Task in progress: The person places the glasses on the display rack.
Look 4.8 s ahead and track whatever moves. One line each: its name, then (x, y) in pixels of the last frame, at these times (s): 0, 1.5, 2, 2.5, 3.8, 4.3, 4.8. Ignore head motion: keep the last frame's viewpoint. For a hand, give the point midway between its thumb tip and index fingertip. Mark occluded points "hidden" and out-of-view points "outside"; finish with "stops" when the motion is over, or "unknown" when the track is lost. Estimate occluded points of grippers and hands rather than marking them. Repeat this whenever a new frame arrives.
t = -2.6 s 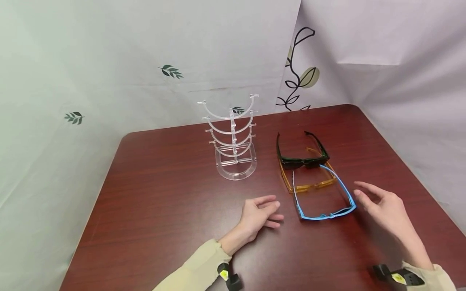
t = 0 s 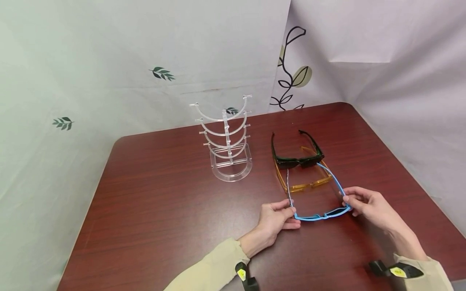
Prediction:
blue-framed sunglasses: (323, 217) (290, 211) (273, 208) (259, 205) (240, 194) (236, 188) (233, 182)
left hand: (293, 208) (259, 201) (243, 198) (231, 196) (214, 188) (210, 182) (208, 177)
right hand: (343, 197) (312, 190) (296, 186) (283, 185) (266, 175) (261, 170) (259, 165)

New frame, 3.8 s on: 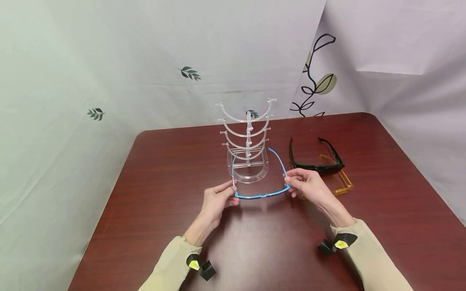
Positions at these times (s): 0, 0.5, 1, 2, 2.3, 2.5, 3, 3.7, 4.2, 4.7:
blue-framed sunglasses: (263, 196) (259, 189) (256, 184) (253, 177) (252, 174) (252, 172) (250, 167) (248, 164) stops
left hand: (232, 187) (228, 182) (226, 177) (224, 169) (224, 167) (223, 165) (223, 162) (222, 159) stops
right hand: (284, 180) (279, 174) (277, 169) (273, 161) (272, 160) (271, 158) (269, 155) (266, 152) stops

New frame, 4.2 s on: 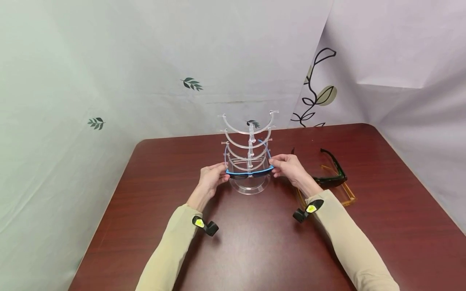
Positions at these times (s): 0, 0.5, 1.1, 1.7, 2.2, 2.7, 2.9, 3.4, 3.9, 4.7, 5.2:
left hand: (224, 167) (224, 165) (223, 165) (223, 165) (220, 166) (205, 171) (209, 179) (238, 193) (256, 197) (275, 198) (286, 199)
right hand: (268, 161) (268, 161) (267, 161) (267, 161) (269, 161) (275, 158) (278, 160) (294, 164) (319, 171) (354, 181) (359, 184)

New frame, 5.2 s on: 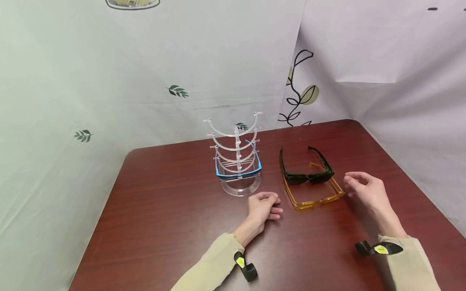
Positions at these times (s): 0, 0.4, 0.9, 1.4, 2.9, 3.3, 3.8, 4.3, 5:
amber-framed glasses: (319, 203) (319, 203) (320, 200) (322, 201) (336, 221) (340, 229) (345, 238) (351, 240) (352, 244)
left hand: (276, 197) (283, 194) (289, 194) (291, 195) (297, 209) (300, 214) (301, 217) (303, 219) (303, 220)
right hand: (345, 178) (343, 180) (338, 182) (336, 183) (347, 196) (351, 201) (352, 204) (354, 207) (355, 208)

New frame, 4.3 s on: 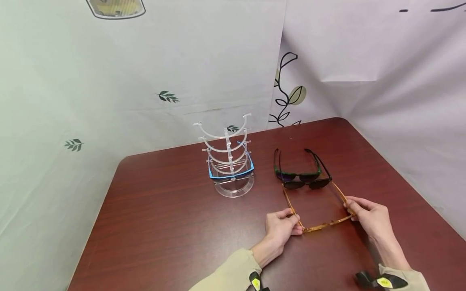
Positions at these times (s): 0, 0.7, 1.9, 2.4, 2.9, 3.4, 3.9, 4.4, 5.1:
amber-framed glasses: (327, 225) (327, 226) (326, 228) (327, 234) (330, 241) (333, 251) (335, 254) (328, 249) (302, 233)
left hand: (296, 216) (296, 217) (296, 217) (296, 225) (296, 231) (300, 239) (299, 241) (291, 236) (266, 223)
right hand: (344, 201) (344, 202) (345, 206) (349, 214) (352, 220) (356, 228) (359, 230) (355, 224) (324, 207)

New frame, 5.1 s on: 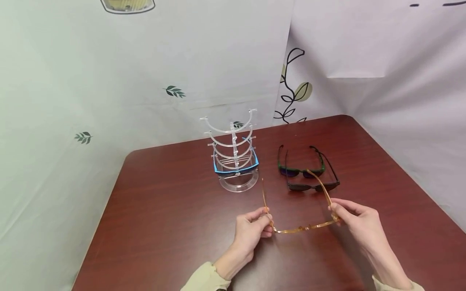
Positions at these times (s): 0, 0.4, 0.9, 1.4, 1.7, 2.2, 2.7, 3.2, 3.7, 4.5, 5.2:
amber-framed glasses: (306, 228) (296, 222) (284, 214) (272, 207) (264, 201) (255, 192) (250, 184) (245, 177) (240, 171) (237, 163) (236, 162)
left hand: (270, 217) (261, 211) (248, 203) (236, 195) (229, 191) (220, 182) (215, 175) (211, 169) (209, 163) (206, 156) (206, 154)
right hand: (328, 203) (318, 199) (307, 191) (294, 184) (287, 179) (277, 170) (270, 163) (265, 157) (261, 152) (258, 147) (257, 145)

